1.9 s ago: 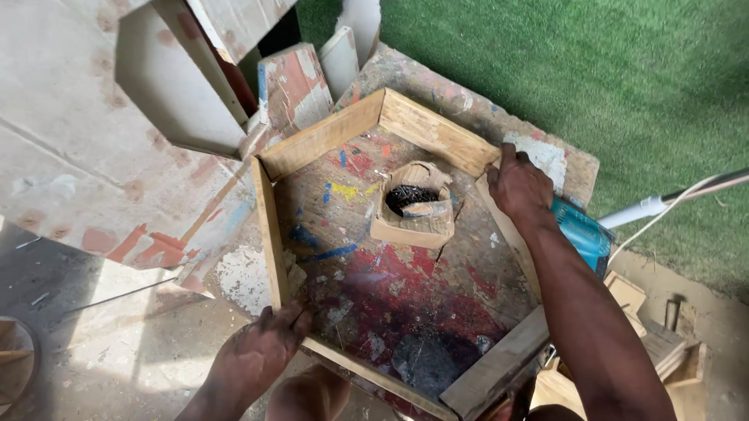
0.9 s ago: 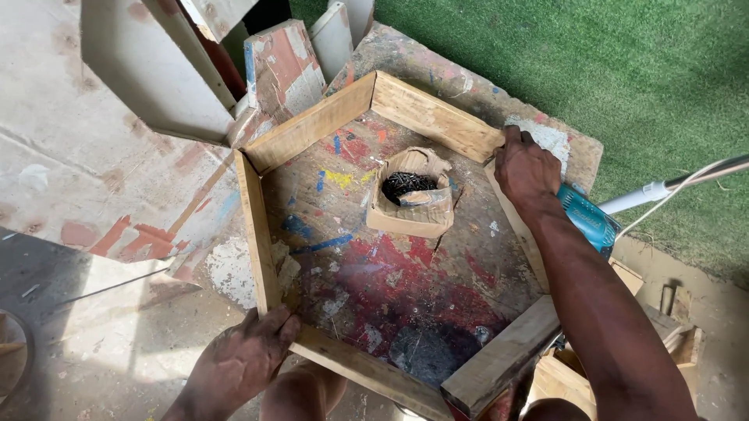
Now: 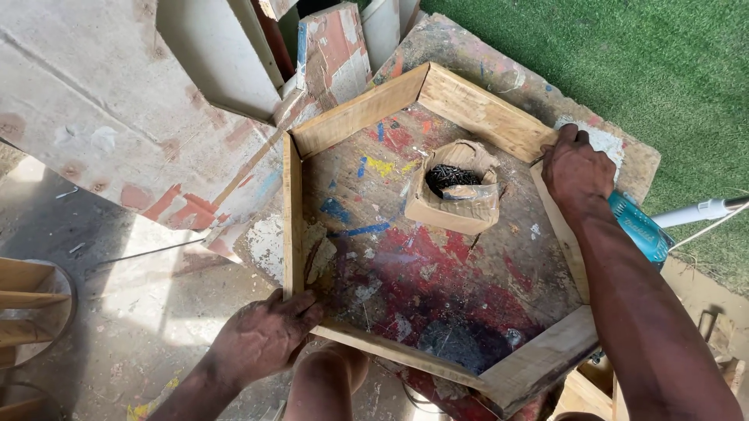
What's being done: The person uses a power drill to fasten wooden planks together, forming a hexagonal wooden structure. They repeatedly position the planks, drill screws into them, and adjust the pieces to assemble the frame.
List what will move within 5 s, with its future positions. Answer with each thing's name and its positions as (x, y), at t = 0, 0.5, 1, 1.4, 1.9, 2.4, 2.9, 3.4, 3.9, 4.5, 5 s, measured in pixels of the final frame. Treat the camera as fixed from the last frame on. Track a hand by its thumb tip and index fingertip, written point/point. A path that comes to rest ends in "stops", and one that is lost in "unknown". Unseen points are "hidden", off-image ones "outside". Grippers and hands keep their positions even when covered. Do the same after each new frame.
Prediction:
short wooden plank: (294, 216) (291, 216) (306, 213) (308, 215) (301, 202) (307, 197) (302, 200) (301, 212) (309, 221) (308, 235) (311, 232)
short wooden plank: (358, 112) (358, 112) (358, 112) (356, 112) (376, 108) (378, 109) (377, 106) (359, 113) (366, 121) stops
short wooden plank: (564, 237) (563, 237) (569, 242) (588, 238) stops
short wooden plank: (398, 353) (392, 353) (430, 340) (430, 340) (430, 340) (430, 340) (430, 340) (430, 340) (430, 340) (409, 309) (408, 309)
left hand: (310, 334)/(328, 307) (307, 340)/(319, 312) (366, 351)/(362, 284) (346, 247)/(300, 202) (339, 266)/(294, 198) (346, 266)/(301, 200) (333, 263)/(295, 198) (323, 257)/(291, 200) (336, 253)/(291, 202) (315, 344)/(346, 291) (327, 326)/(347, 284)
right hand: (548, 145)/(569, 143) (548, 147)/(568, 144) (530, 143)/(566, 106) (381, 127)/(359, 71) (391, 117)/(374, 93) (392, 115)/(373, 92) (392, 119)/(372, 92) (368, 130)/(351, 76) (353, 371)/(341, 286) (400, 351)/(390, 333) (401, 350)/(390, 335)

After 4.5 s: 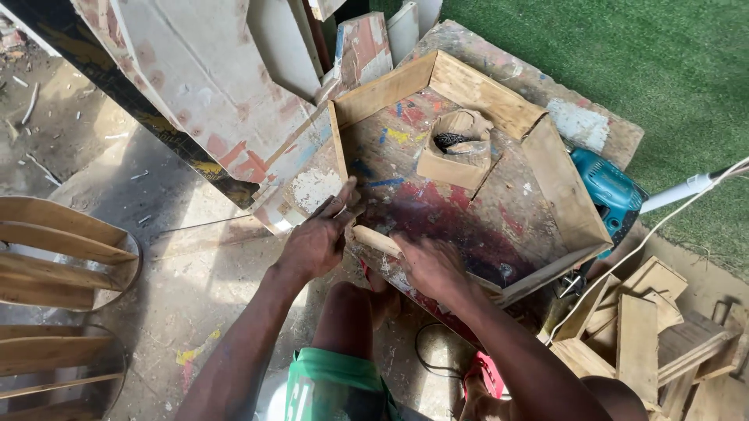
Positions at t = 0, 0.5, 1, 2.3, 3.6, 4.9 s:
short wooden plank: (419, 260) (418, 257) (412, 262) (386, 286) (392, 281) (402, 270)
left hand: (341, 235)/(365, 197) (350, 223)/(366, 200) (345, 229)/(369, 215) (322, 238)/(355, 226) (322, 230)/(356, 223) (336, 223)/(347, 225)
right hand: (405, 256)/(398, 245) (406, 255)/(398, 246) (421, 259)/(406, 227) (508, 328)/(497, 310) (466, 319)/(476, 312) (466, 323)/(471, 312)

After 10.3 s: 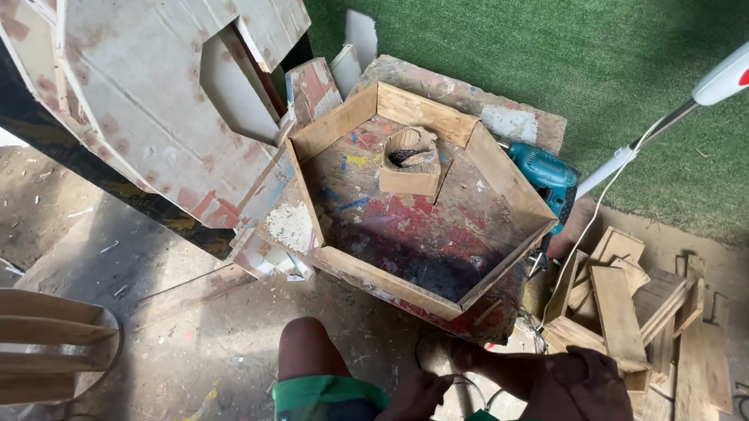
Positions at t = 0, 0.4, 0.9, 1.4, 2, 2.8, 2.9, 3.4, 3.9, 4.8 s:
short wooden plank: (389, 283) (389, 283) (389, 283) (389, 283) (389, 283) (375, 279) stops
left hand: (449, 374)/(437, 408) (448, 392)/(441, 395) (448, 396)/(439, 398) (446, 398)/(437, 399) (445, 391)/(440, 386) (455, 321)/(458, 293) (453, 322)/(456, 293) (450, 315)/(453, 297) (443, 313)/(449, 296) (454, 309)/(451, 304)

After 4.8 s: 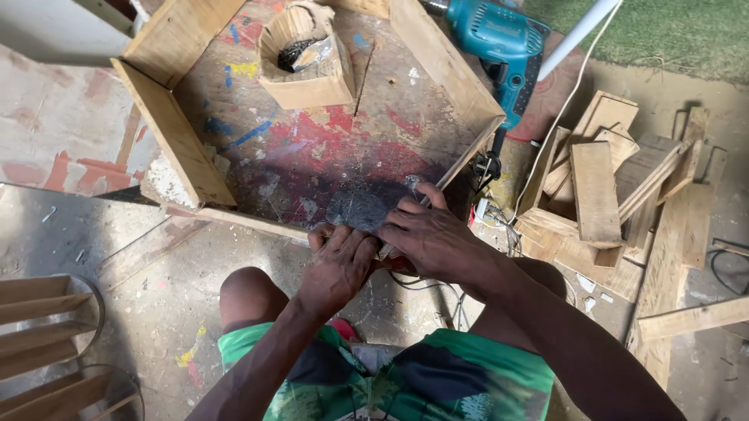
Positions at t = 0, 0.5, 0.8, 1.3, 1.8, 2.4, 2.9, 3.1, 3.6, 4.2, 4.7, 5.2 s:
short wooden plank: (445, 64) (445, 64) (445, 64) (445, 64) (445, 64) (445, 64) (445, 64) (445, 64) (445, 64) (430, 49) (433, 35) (430, 29)
short wooden plank: (449, 177) (453, 179) (437, 211) (437, 211) (437, 211) (437, 211) (440, 205) (444, 198) (445, 193) (424, 188) stops
short wooden plank: (284, 230) (288, 232) (291, 230) (286, 246) (290, 227) (301, 225) (299, 225) (299, 226) (290, 230) (285, 235) stops
left hand: (378, 252)/(373, 248) (381, 257)/(365, 253) (389, 264)/(371, 244) (387, 288)/(367, 238) (387, 263)/(373, 241) (395, 266)/(382, 246) (395, 267)/(384, 247) (394, 265)/(384, 246) (380, 262)/(374, 242) (398, 267)/(367, 250) (387, 254)/(365, 252) (381, 250)/(364, 249)
right hand: (388, 250)/(383, 238) (390, 254)/(362, 209) (390, 271)/(376, 211) (527, 185)/(542, 174) (492, 174)/(510, 161) (429, 225)/(469, 180) (401, 254)/(388, 225) (395, 253)/(389, 225) (382, 254)/(382, 228) (437, 69)/(454, 47) (445, 51)/(471, 38) (441, 46)/(467, 28)

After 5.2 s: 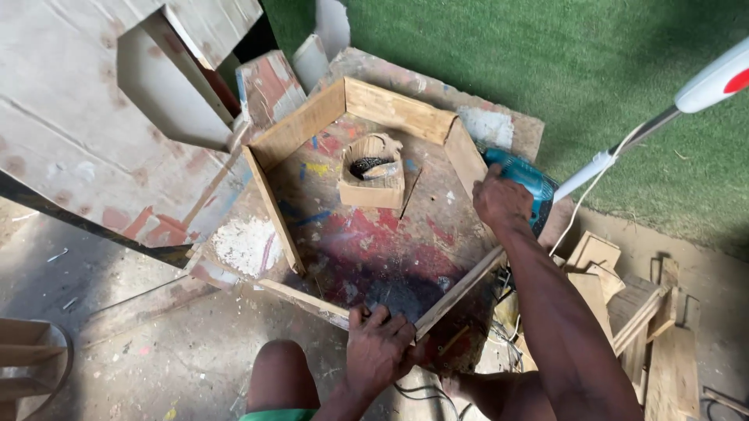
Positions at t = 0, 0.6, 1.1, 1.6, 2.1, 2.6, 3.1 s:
short wooden plank: (469, 167) (473, 173) (476, 174) (474, 175) (474, 181) stops
short wooden plank: (461, 290) (461, 290) (461, 290) (461, 290) (461, 290) (450, 295) (470, 272)
short wooden plank: (331, 311) (329, 304) (339, 297) (339, 289) (337, 293) (331, 288) (324, 286)
left hand: (422, 336)/(406, 333) (421, 320)/(417, 300) (421, 321)/(418, 306) (426, 329)/(421, 308) (426, 333)/(421, 308) (408, 353)/(408, 308) (387, 335)/(383, 321)
right hand: (477, 180)/(497, 171) (476, 202)/(472, 196) (483, 204)/(487, 180) (484, 203)/(489, 182) (479, 204)/(477, 186) (486, 258)/(472, 233) (416, 336)/(405, 330)

